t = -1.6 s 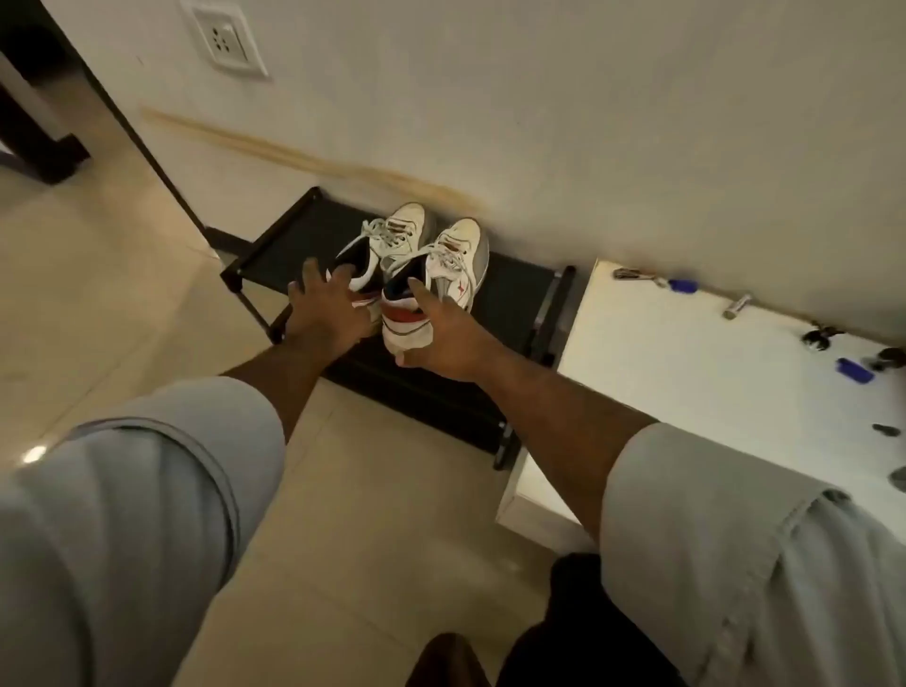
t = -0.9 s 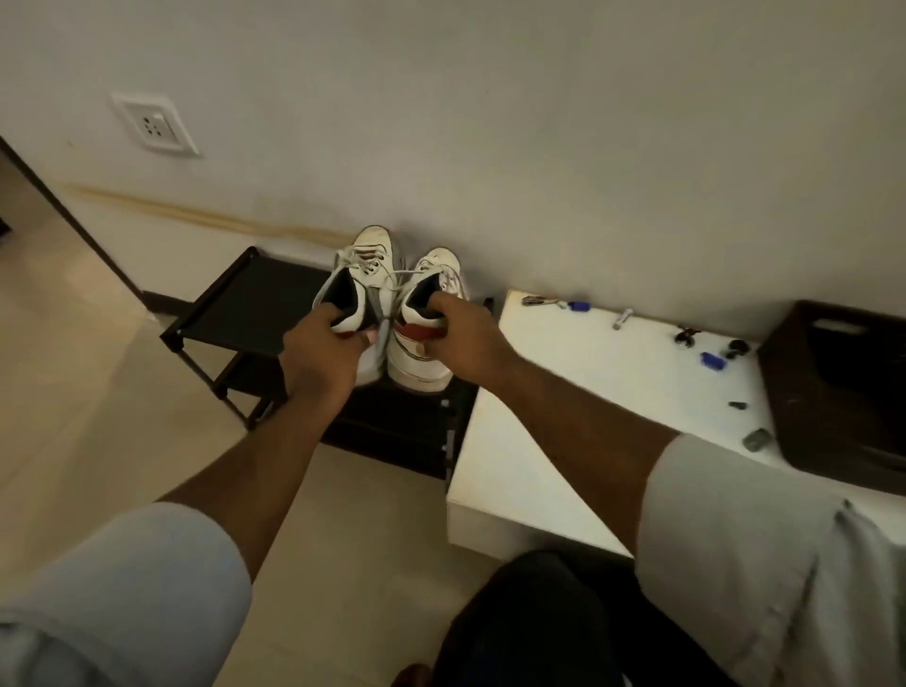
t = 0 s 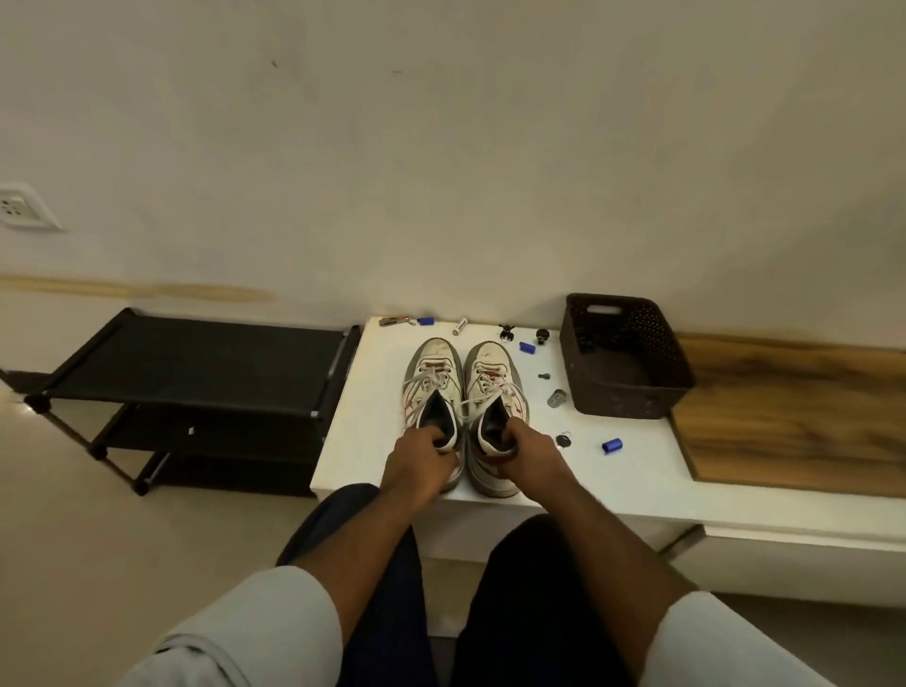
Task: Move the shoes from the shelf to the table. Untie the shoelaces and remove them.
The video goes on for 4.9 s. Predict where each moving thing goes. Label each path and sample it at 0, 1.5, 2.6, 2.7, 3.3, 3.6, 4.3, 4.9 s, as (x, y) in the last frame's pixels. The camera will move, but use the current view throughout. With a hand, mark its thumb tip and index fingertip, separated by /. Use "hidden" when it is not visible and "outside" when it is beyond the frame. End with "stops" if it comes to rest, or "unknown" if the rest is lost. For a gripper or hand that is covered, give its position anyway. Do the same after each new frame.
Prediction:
white sneaker: (494, 411) (460, 352) stops
left hand: (464, 451)/(451, 436) (438, 365)/(436, 363) (326, 332)/(334, 332) (324, 335)/(331, 335) (270, 356)/(262, 356) (367, 375)/(329, 344) (405, 399)/(392, 371) (426, 375)/(417, 351)
right hand: (485, 467)/(501, 449) (441, 381)/(434, 368) (444, 377)/(444, 380) (450, 376)/(445, 375) (516, 309)/(505, 313) (481, 348)/(486, 365) (471, 385)/(467, 370) (449, 369)/(447, 355)

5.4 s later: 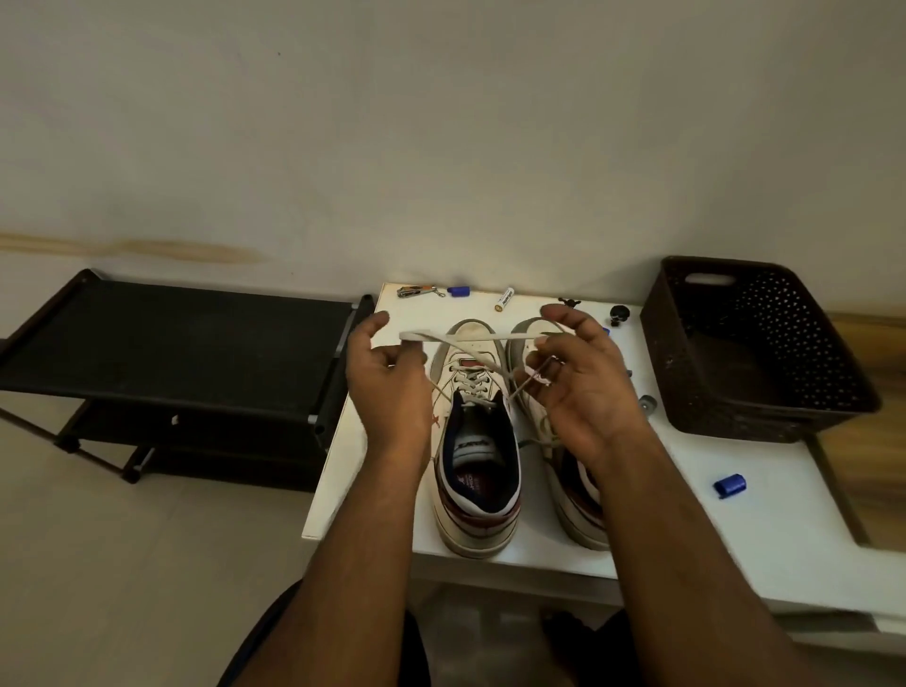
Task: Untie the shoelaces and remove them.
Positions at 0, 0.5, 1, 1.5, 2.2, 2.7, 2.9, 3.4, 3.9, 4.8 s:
white shoelace: (474, 375) (475, 396) (471, 392) (471, 392) (477, 388) (463, 385) (475, 392) (470, 384) (470, 384) (485, 386)
left hand: (412, 339)/(386, 310) (300, 382)/(250, 407) (475, 399)/(462, 364) (430, 403)/(444, 373) (461, 355)/(456, 338) (394, 335)/(363, 313) (500, 398)/(495, 377) (392, 345)/(325, 311) (449, 379)/(430, 398) (454, 368)/(443, 395)
right hand: (534, 347)/(540, 313) (676, 329)/(714, 321) (488, 422)/(491, 406) (512, 416)/(499, 384) (509, 422)/(500, 385) (502, 421)/(497, 386) (506, 417)/(498, 383) (512, 413)/(502, 347) (537, 414)/(517, 398) (547, 363)/(540, 352)

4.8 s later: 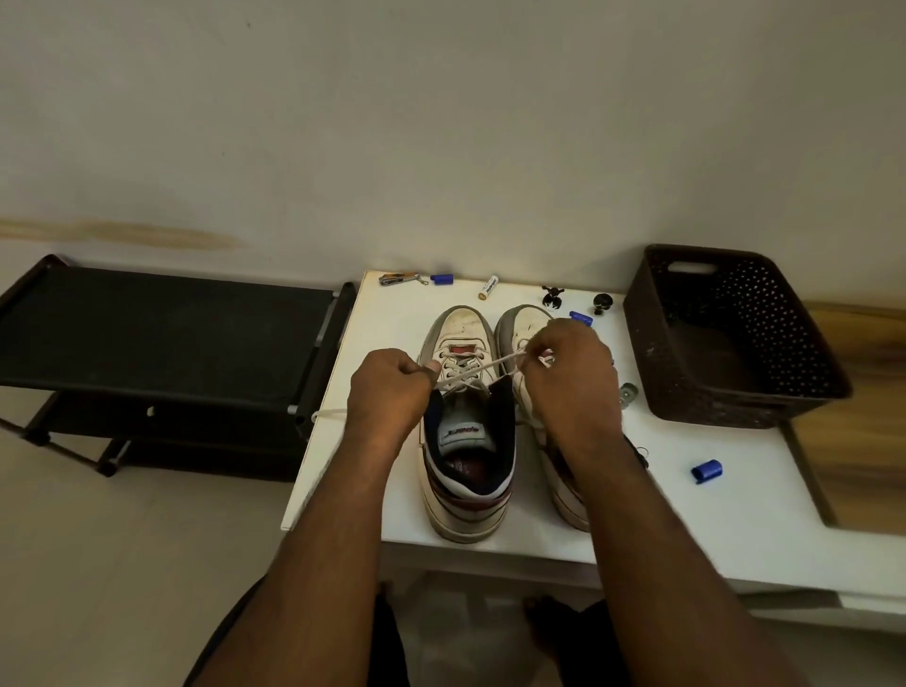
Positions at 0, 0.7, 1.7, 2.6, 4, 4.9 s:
white shoelace: (466, 374) (463, 371) (464, 373) (445, 383) (468, 381) (449, 373)
left hand: (436, 356)/(425, 384) (432, 356)/(425, 380) (445, 365)/(439, 362) (421, 402)/(428, 379) (479, 393)/(475, 382) (442, 390)/(436, 385)
right hand: (529, 351)/(522, 340) (582, 304)/(579, 301) (579, 311)/(646, 273) (490, 402)/(490, 393) (476, 402)/(477, 383) (456, 394)/(452, 386)

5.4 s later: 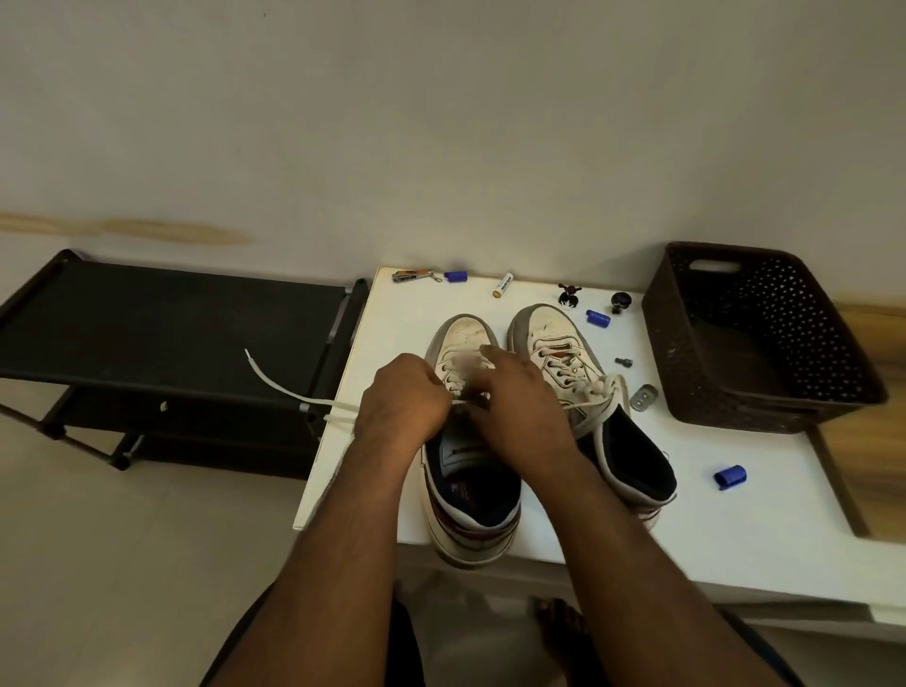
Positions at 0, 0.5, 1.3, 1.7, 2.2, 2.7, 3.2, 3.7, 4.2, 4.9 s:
white shoelace: (454, 377) (456, 378) (476, 383) (479, 386) (478, 384) (477, 383) (463, 388) (466, 386) (453, 391) (450, 382)
left hand: (438, 387)/(440, 385) (442, 388)/(442, 386) (458, 382)/(454, 377) (473, 392)/(469, 384) (470, 384)/(467, 379) (473, 396)/(472, 380) (375, 327)/(310, 297) (434, 400)/(426, 406) (436, 395)/(429, 404) (428, 396)/(425, 401)
right hand: (464, 397)/(463, 385) (469, 397)/(462, 371) (496, 393)/(485, 374) (502, 398)/(485, 376) (501, 398)/(482, 377) (501, 398)/(482, 382) (497, 394)/(483, 389) (508, 404)/(490, 399) (471, 408)/(448, 382) (465, 358)/(460, 359)

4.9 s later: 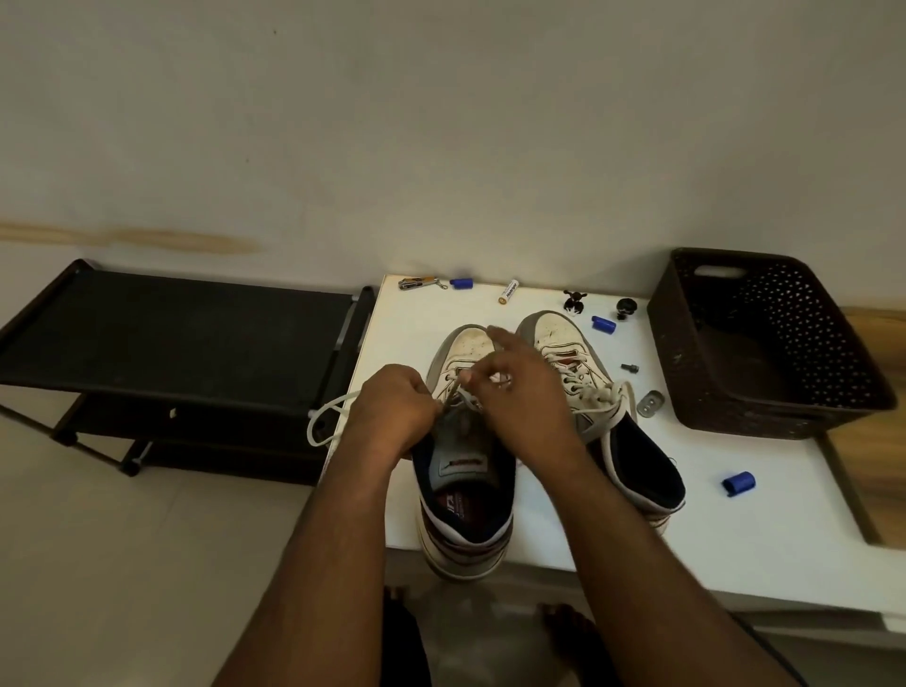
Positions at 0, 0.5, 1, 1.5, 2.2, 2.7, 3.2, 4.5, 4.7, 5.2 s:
white sneaker: (463, 449) (463, 449) (465, 449) (465, 450) (477, 470) (477, 469) (467, 466) (466, 465) (464, 465) (471, 468)
white shoelace: (457, 388) (459, 398) (474, 395) (468, 391) (479, 407) (482, 408) (476, 406) (441, 404) (447, 404) (462, 404)
left hand: (436, 402)/(433, 407) (436, 401)/(434, 404) (437, 397)/(449, 385) (434, 399)/(437, 395) (463, 413)/(462, 381) (465, 401)/(465, 388) (467, 418)/(468, 401) (230, 340)/(223, 337) (266, 351)/(160, 346) (447, 411)/(438, 392)
right hand: (471, 364)/(467, 365) (461, 415)/(458, 399) (546, 352)/(555, 324) (503, 408)/(502, 396) (501, 422)/(485, 407) (497, 420)/(479, 411) (493, 420)/(475, 410) (494, 419)/(485, 408) (497, 423)/(491, 408) (475, 417)/(479, 412)

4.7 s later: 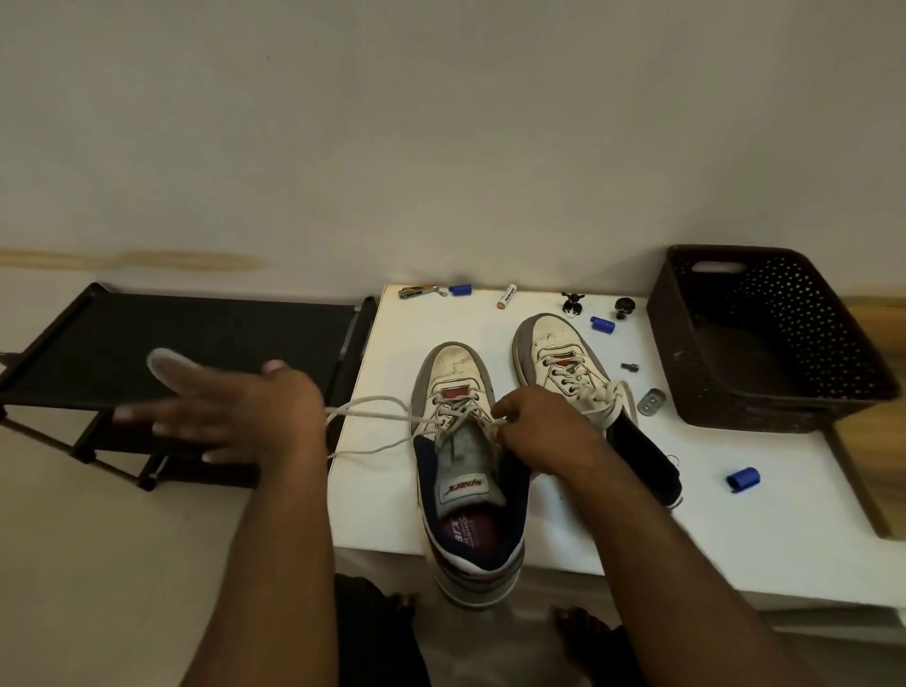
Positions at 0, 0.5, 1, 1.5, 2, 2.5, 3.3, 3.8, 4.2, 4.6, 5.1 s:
white sneaker: (466, 470) (473, 473) (468, 471) (467, 466) (469, 466) (466, 467) (469, 465) (471, 465) (470, 467) (485, 496) (485, 485)
white shoelace: (446, 411) (461, 410) (461, 410) (455, 402) (450, 401) (452, 409) (446, 401) (460, 414) (460, 414) (460, 414) (492, 409)
left hand: (268, 365)/(166, 364) (447, 418)/(438, 399) (442, 431)/(425, 430) (437, 415)/(439, 417) (440, 408)/(440, 406) (440, 409)/(437, 404) (438, 406)/(435, 404) (457, 414)/(431, 408) (442, 438)/(419, 434) (460, 456)/(446, 408) (478, 409)/(473, 415)
right hand: (496, 427)/(491, 413) (474, 422)/(479, 418) (508, 421)/(517, 421) (463, 394)/(465, 407) (461, 387)/(459, 394) (455, 422)/(459, 410) (461, 386)/(460, 388) (504, 351)/(541, 293) (504, 421)/(512, 425) (532, 455)/(536, 456) (522, 447)/(502, 428)

